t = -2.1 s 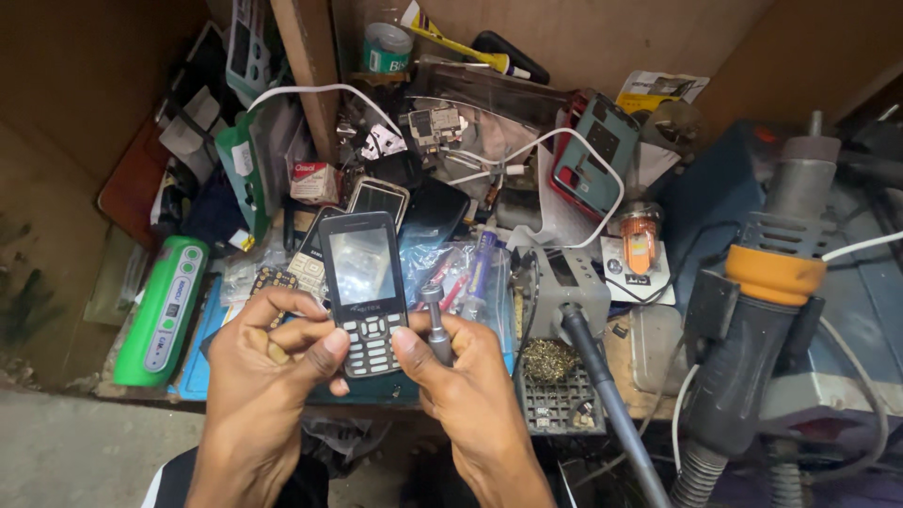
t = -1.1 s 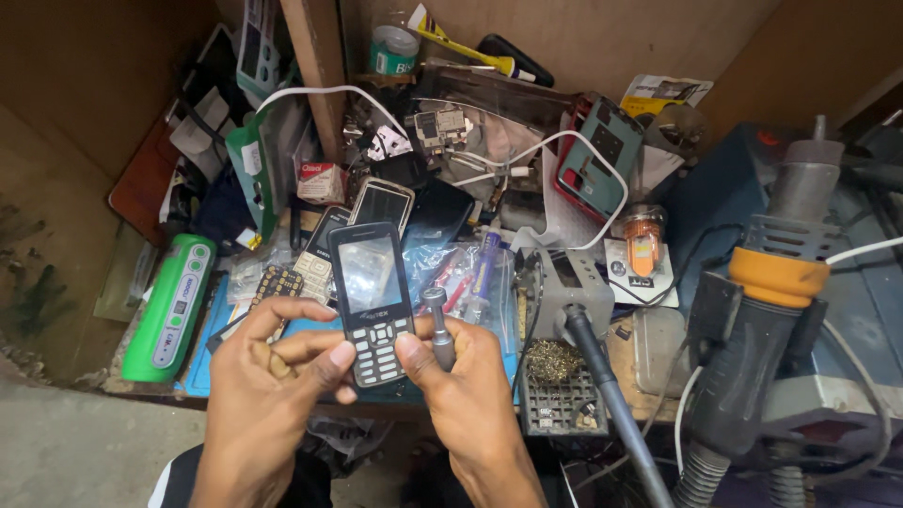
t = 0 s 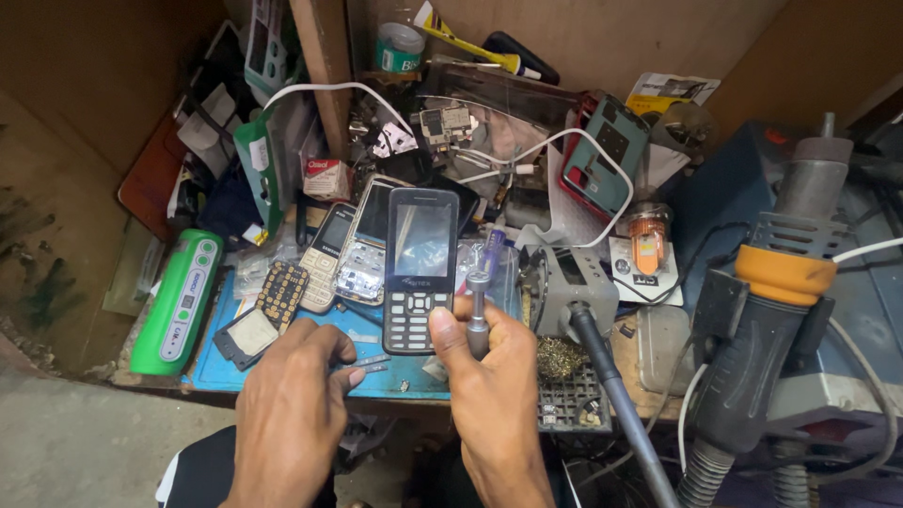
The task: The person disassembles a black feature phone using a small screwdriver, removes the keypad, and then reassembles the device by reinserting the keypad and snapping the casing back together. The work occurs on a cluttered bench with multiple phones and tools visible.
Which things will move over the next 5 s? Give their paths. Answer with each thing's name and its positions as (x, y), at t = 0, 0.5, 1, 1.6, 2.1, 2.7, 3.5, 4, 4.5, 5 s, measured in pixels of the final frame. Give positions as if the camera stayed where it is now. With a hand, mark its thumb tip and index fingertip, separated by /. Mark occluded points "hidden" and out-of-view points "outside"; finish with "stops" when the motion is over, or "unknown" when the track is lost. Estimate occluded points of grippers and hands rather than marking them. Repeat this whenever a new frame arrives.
black phone front casing with keypad: (420, 271) (397, 287) (406, 282) (409, 275) (401, 280) (336, 326) (335, 325) (344, 322) (332, 324) (327, 317)
small gray screwdriver: (477, 323) (460, 326) (466, 326) (468, 320) (462, 323) (415, 345) (419, 341) (428, 338) (417, 341) (419, 339)
left hand: (346, 372)/(342, 349) (356, 370)/(341, 344) (371, 354)/(374, 341) (349, 352)/(344, 328) (373, 364)/(371, 334) (326, 353)/(335, 366) (320, 349)/(330, 369) (326, 345)/(356, 366) (317, 344)/(340, 368) (312, 343)/(331, 365)
right hand: (435, 314)/(433, 311) (419, 322)/(414, 327) (425, 321)/(419, 317) (427, 316)/(423, 313) (422, 321)/(420, 318) (373, 353)/(365, 355) (375, 349)/(371, 350) (387, 345)/(380, 346) (375, 353)/(369, 358) (374, 351)/(372, 358)

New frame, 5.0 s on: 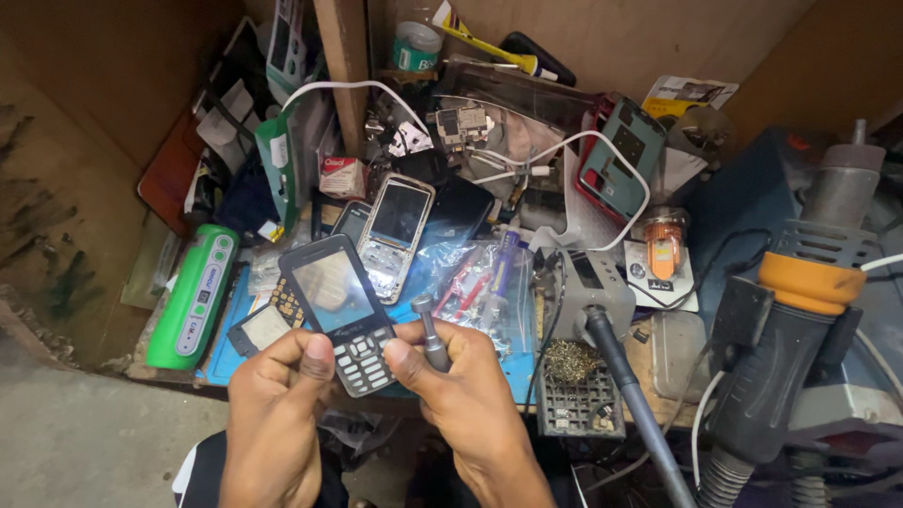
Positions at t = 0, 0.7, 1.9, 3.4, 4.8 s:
black phone front casing with keypad: (340, 315) (357, 311) (372, 297) (360, 295) (362, 304)
small gray screwdriver: (432, 339) (445, 336) (454, 330) (461, 332) (451, 333)
left hand: (324, 340)/(343, 362) (343, 334)/(364, 352) (370, 360)/(373, 348) (353, 352)/(364, 330) (358, 356)/(367, 350)
right hand: (387, 349)/(385, 356) (398, 336)/(404, 352) (406, 329)/(413, 345) (405, 341)/(405, 330) (407, 342)/(405, 332)

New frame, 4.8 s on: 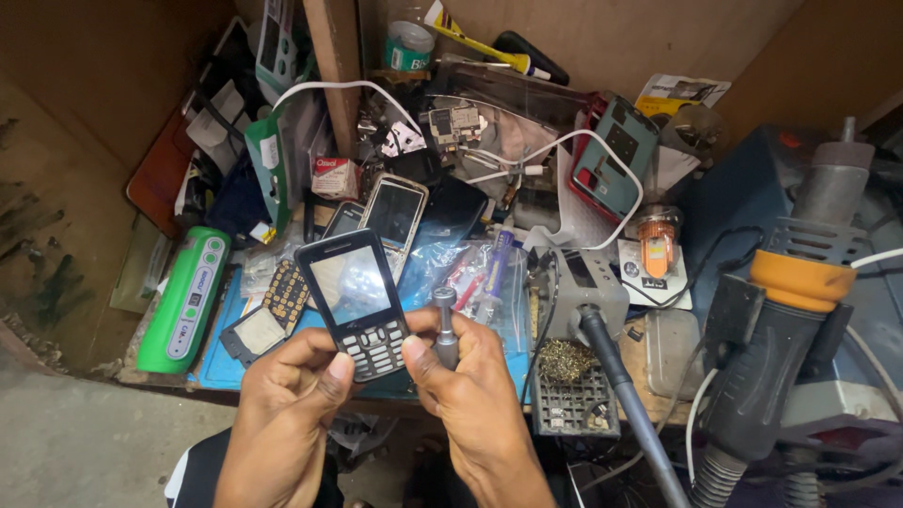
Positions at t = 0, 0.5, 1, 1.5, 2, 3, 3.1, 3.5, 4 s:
black phone front casing with keypad: (356, 305) (355, 310) (342, 314) stops
left hand: (353, 358)/(362, 351) (338, 342)/(379, 342) (330, 339)/(371, 333) (323, 337)/(360, 321) (321, 339)/(357, 325) (318, 337)/(349, 318) (316, 334)/(350, 316) (314, 330)/(345, 317) (314, 339)/(347, 319)
right hand: (402, 343)/(400, 332) (404, 342)/(395, 328) (400, 335)/(400, 324) (395, 334)/(397, 328) (392, 339)/(395, 335) (395, 335)/(400, 332) (394, 334)/(396, 327) (392, 341)/(390, 323) (397, 341)/(390, 317)

